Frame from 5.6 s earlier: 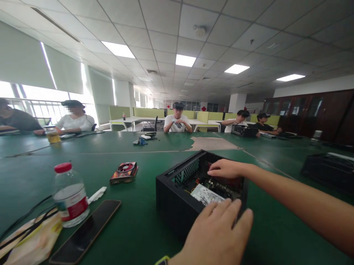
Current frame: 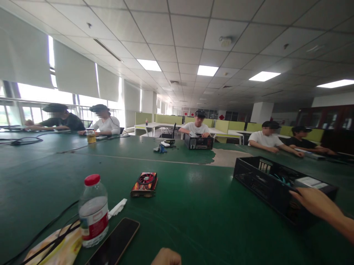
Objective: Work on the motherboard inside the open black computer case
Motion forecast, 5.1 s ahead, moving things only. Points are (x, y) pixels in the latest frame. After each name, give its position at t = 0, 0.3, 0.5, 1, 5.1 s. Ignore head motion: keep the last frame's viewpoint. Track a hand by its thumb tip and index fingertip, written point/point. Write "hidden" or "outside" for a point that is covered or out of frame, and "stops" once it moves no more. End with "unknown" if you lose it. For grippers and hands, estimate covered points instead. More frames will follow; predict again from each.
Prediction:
open black computer case with teal fan: hidden (284, 201) (277, 212) (259, 222) outside

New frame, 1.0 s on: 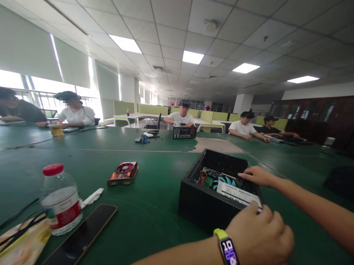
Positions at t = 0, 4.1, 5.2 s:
open black computer case with teal fan: (220, 191) (192, 228) (192, 228)
left hand: (294, 264)/(280, 231) (183, 207)/(185, 201) (184, 205)/(187, 200)
right hand: (236, 172)/(241, 179) (205, 210)/(200, 196) unknown

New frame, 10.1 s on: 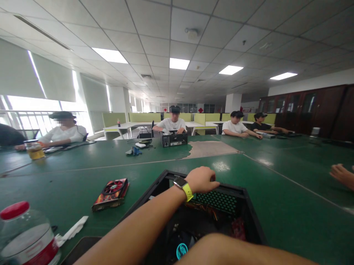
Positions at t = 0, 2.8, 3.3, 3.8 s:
left hand: (220, 187)/(214, 184) (191, 218)/(191, 213) (188, 222)/(189, 214) (188, 221)/(191, 211)

